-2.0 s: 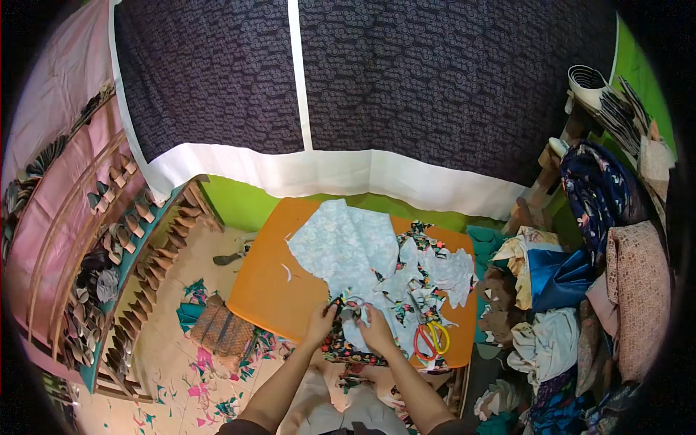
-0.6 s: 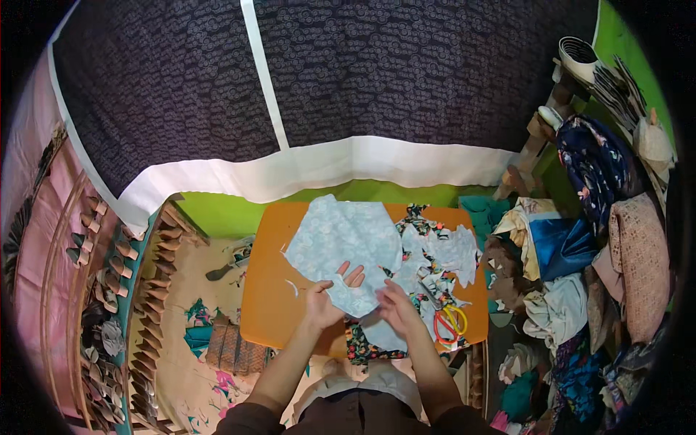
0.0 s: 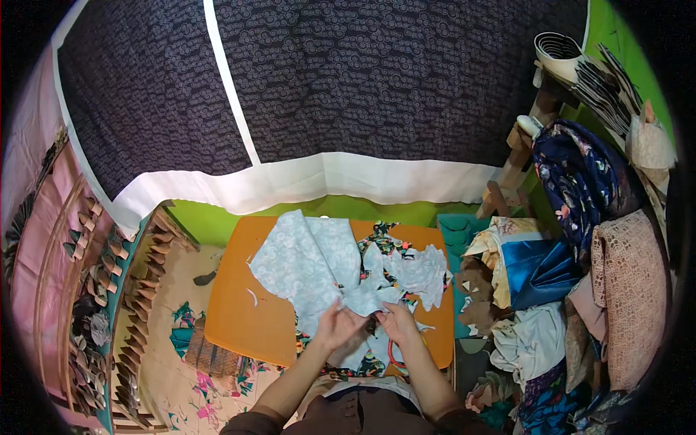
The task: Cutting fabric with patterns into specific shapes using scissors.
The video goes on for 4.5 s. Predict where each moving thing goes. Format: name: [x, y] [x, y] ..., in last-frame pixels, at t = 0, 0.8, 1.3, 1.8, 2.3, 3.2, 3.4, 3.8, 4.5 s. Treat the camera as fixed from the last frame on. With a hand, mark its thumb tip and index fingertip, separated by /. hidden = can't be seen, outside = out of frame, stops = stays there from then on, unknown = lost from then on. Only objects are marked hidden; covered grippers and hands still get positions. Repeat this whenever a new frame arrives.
scissors with red and yellow handles: [393, 344] [394, 336] [396, 317] [398, 294] [412, 271] [379, 258] [360, 257] [343, 263] [314, 260]
small pale blue floral-backed fabric piece: [364, 303] [358, 321] [354, 292] [350, 256] [350, 171] [331, 177] [328, 178] [309, 176] [299, 189]
left hand: [340, 300]/[358, 296] [357, 320]/[360, 327] [359, 324]/[364, 334] [354, 261]/[355, 258] [368, 184]/[358, 158] unknown
right hand: [384, 303]/[383, 295] [396, 346]/[399, 330] [390, 344]/[398, 335] [404, 290]/[388, 298] [384, 301]/[393, 244] [372, 266]/[360, 239] [353, 276]/[352, 239] [339, 274]/[342, 247] [318, 271]/[326, 250]

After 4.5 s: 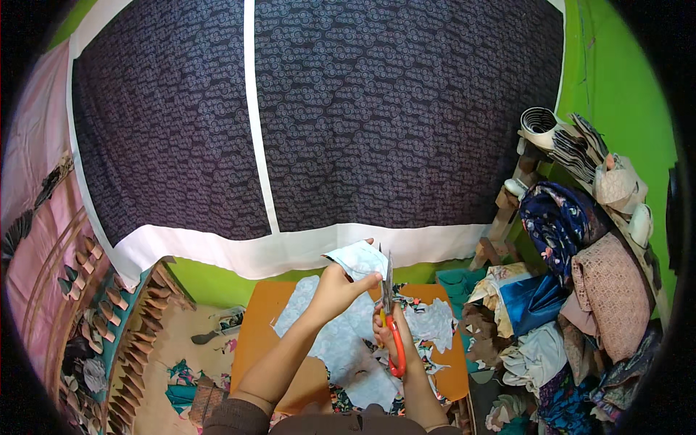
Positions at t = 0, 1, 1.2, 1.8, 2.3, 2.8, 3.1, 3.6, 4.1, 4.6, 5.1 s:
scissors with red and yellow handles: [388, 313] [365, 341] [364, 343] [367, 345] [367, 347] [370, 352] [375, 353] [368, 352] [360, 353] [358, 351] [353, 352]
small pale blue floral-backed fabric piece: [360, 260] [338, 285] [336, 287] [338, 291] [332, 295] [336, 301] [337, 295] [336, 303] [334, 311] stops
left hand: [378, 277]/[369, 242] [351, 310]/[354, 270] [347, 312]/[352, 271] [347, 322]/[354, 281] [341, 330]/[346, 290] [346, 335]/[349, 310] [346, 317]/[344, 293] [342, 321]/[338, 285] [341, 327]/[337, 286] stops
right hand: [375, 325]/[376, 308] [361, 353]/[356, 344] [361, 354]/[355, 349] [363, 359]/[356, 349] [364, 360]/[359, 351] [370, 364]/[362, 358] [371, 364]/[366, 357] [365, 368]/[360, 359] [359, 368]/[352, 360] [350, 366]/[350, 358] [345, 364]/[342, 353]

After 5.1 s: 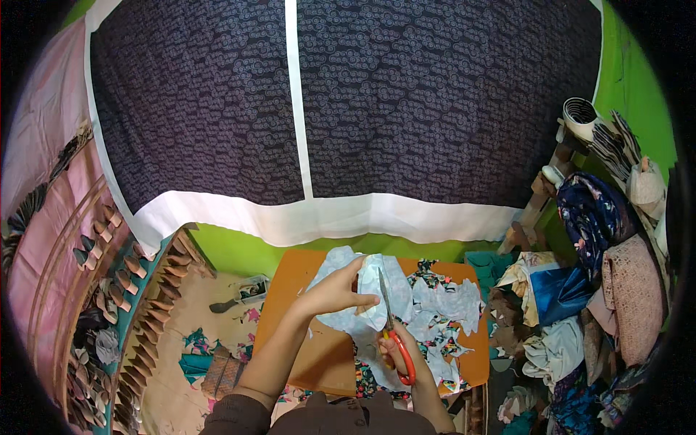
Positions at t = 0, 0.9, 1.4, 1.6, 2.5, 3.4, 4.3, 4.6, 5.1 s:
scissors with red and yellow handles: [390, 327] [389, 325] [387, 326] [388, 329] [389, 335] [385, 341] stops
left hand: [377, 299]/[376, 259] [378, 280]/[369, 277] [376, 288]/[373, 289] [375, 292]/[373, 293] [382, 298]/[377, 301] [380, 308]/[375, 309] [377, 298]/[371, 305] [380, 303]/[375, 303] [376, 307]/[373, 303]
right hand: [382, 340]/[378, 328] [382, 335]/[378, 329] [379, 337]/[375, 323] [379, 335]/[373, 325] [376, 338]/[374, 325] [379, 343]/[369, 349] [383, 342]/[371, 346] [384, 342]/[376, 339] [378, 343]/[371, 338]

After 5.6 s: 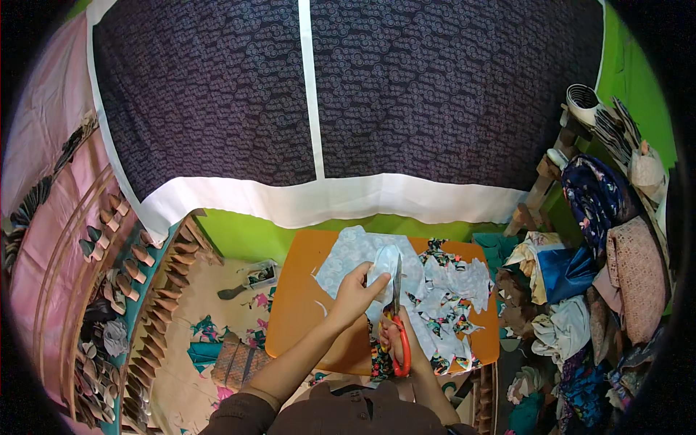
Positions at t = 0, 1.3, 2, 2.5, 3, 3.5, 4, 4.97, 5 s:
scissors with red and yellow handles: [395, 315] [410, 318] [409, 321] [409, 321] [407, 319] [415, 319] [420, 314] [412, 325] [412, 326]
small pale blue floral-backed fabric piece: [384, 268] [403, 265] [409, 272] [404, 270] [398, 273] [403, 273] [412, 272] [390, 293] [390, 293]
left hand: [387, 275]/[383, 275] [409, 274]/[402, 280] [413, 285]/[407, 288] [410, 280]/[399, 287] [403, 282]/[397, 287] [410, 281]/[392, 289] [416, 277]/[407, 283] [395, 302]/[377, 303] [394, 302]/[376, 303]
right hand: [386, 325]/[383, 314] [403, 325]/[399, 319] [403, 326]/[398, 322] [404, 327]/[399, 324] [401, 328]/[396, 323] [409, 328]/[405, 323] [413, 323]/[412, 318] [408, 337]/[406, 335] [409, 338]/[407, 335]

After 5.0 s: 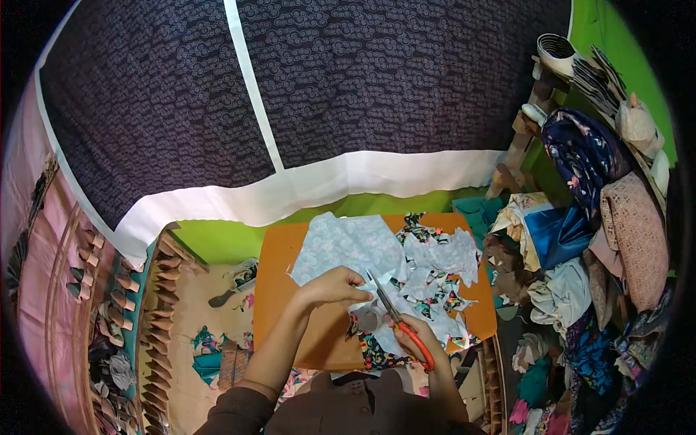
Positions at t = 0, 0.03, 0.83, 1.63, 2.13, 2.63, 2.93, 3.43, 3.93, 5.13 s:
scissors with red and yellow handles: [396, 318] [396, 318] [435, 305] [443, 315] [454, 267] [460, 286] [465, 313] [481, 311] stops
small pale blue floral-backed fabric piece: [365, 287] [366, 287] [398, 295] [429, 310] [440, 317] [403, 301] [430, 292] [456, 276] [466, 276] [458, 268]
left hand: [373, 296]/[353, 300] [372, 296]/[353, 300] [407, 298]/[389, 302] [432, 308]/[431, 306] [454, 318]/[452, 311] [412, 308]/[410, 306] [430, 297]/[427, 305] [465, 283]/[456, 291] [477, 286]/[468, 292] [468, 280]/[458, 285]
right hand: [393, 332]/[391, 327] [394, 332]/[392, 328] [439, 313]/[433, 314] [439, 313]/[437, 315] [447, 287]/[442, 272] [458, 295]/[451, 296] [470, 324]/[457, 315] [481, 329]/[475, 318] [478, 328]/[473, 317] [489, 312]/[470, 315]

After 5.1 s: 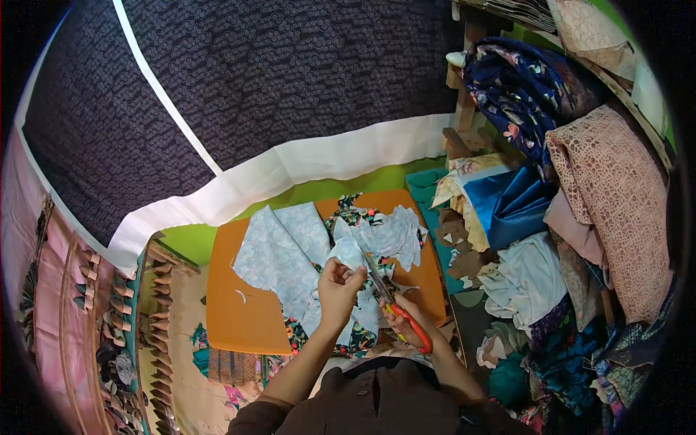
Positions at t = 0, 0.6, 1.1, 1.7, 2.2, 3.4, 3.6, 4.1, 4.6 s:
scissors with red and yellow handles: [389, 299] [386, 299] [390, 300] [396, 296] [390, 292] [397, 291] [397, 290] [405, 289] [406, 290]
small pale blue floral-backed fabric piece: [347, 254] [353, 257] [359, 260] [368, 252] [356, 249] [367, 250] [366, 251] [378, 249] [375, 248]
left hand: [361, 268]/[348, 273] [366, 273]/[355, 272] [371, 276]/[362, 274] [374, 260]/[367, 274] [366, 259]/[360, 273] [374, 256]/[370, 256] [373, 254]/[369, 254] [386, 259]/[380, 259] [381, 257]/[378, 259]
right hand: [392, 305]/[380, 306] [388, 314]/[378, 301] [391, 311]/[382, 306] [397, 307]/[382, 298] [404, 296]/[380, 298] [407, 297]/[388, 297] [409, 295]/[389, 296] [413, 292]/[395, 290] [411, 302]/[398, 297]

